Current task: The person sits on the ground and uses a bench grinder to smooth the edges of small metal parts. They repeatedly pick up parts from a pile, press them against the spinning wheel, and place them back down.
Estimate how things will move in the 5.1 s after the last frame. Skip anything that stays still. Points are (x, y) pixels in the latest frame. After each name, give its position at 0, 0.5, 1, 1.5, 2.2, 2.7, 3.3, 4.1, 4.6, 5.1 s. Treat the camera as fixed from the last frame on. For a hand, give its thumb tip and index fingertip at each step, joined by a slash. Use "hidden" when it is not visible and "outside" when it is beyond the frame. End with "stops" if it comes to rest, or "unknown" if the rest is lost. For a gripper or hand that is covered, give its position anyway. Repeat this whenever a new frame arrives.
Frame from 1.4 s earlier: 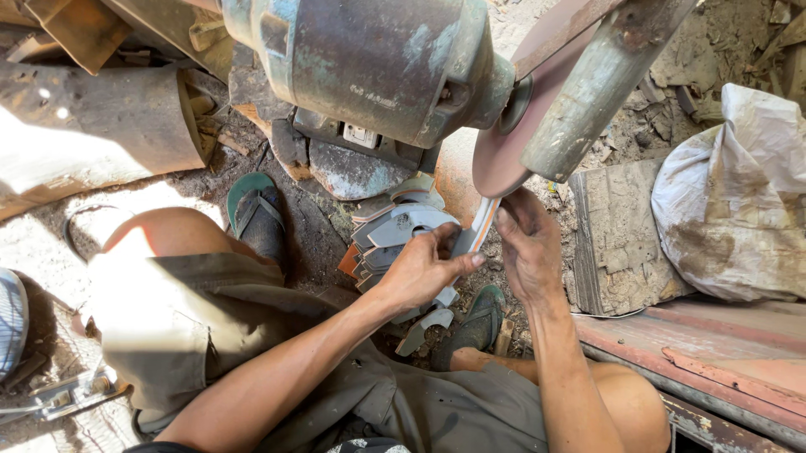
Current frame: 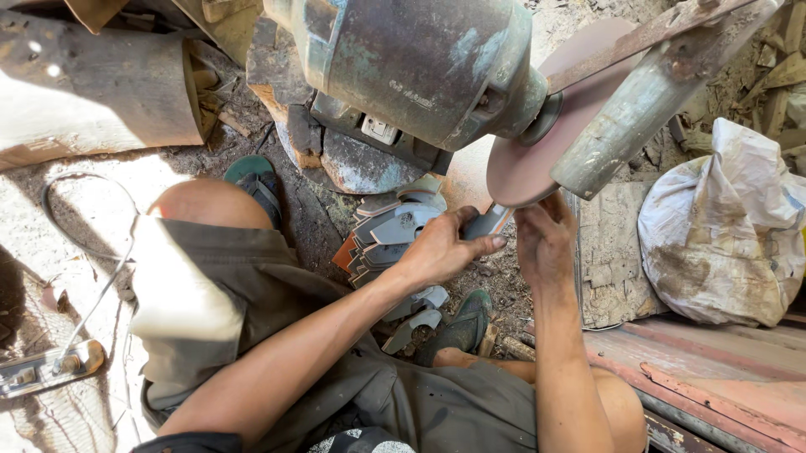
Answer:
curved flat gray part: (496, 216) (494, 217) (481, 263) (494, 222) (502, 256) (514, 208) (508, 211) (486, 220) (494, 222) (477, 224)
left hand: (503, 245)/(474, 217) (496, 249)/(473, 220) (460, 312)/(447, 261) (481, 265)/(462, 224) (465, 259)/(460, 246) (506, 259)/(485, 234) (518, 235)/(487, 207) (475, 278)/(457, 262) (501, 256)/(477, 233) (476, 273)/(455, 259)
right hand: (527, 207)/(529, 178) (520, 208)/(525, 176) (492, 275)/(510, 229) (513, 221)/(523, 188) (527, 249)/(531, 226) (535, 212)/(544, 183) (539, 193)/(544, 168) (488, 235)/(493, 211) (521, 204)/(528, 176) (486, 229)/(491, 204)

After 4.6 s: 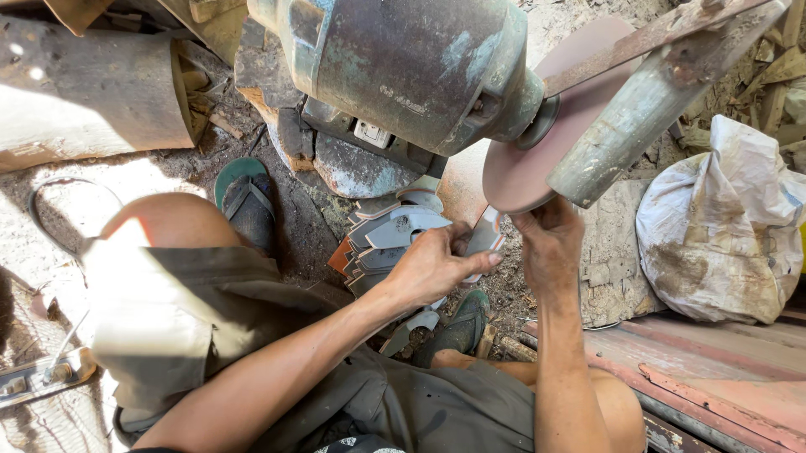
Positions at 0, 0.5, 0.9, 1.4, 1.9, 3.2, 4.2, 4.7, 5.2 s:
curved flat gray part: (489, 226) (472, 228) (475, 222) (474, 221) (473, 223) (487, 210) (426, 254) (407, 269) (425, 268)
left hand: (496, 262)/(472, 237) (471, 280)/(450, 264) (478, 270)/(455, 252) (473, 269)/(450, 257) (469, 274)/(442, 252) (474, 264)/(455, 233) (385, 157)/(371, 163) (342, 96)/(318, 133) (446, 224)/(424, 213)
right hand: (516, 209)/(523, 180) (481, 234)/(486, 207) (496, 215)/(500, 191) (493, 218)/(500, 194) (489, 224)/(497, 196) (503, 215)/(523, 176) (459, 273)/(456, 255) (430, 280)/(425, 264) (426, 282)/(426, 278)

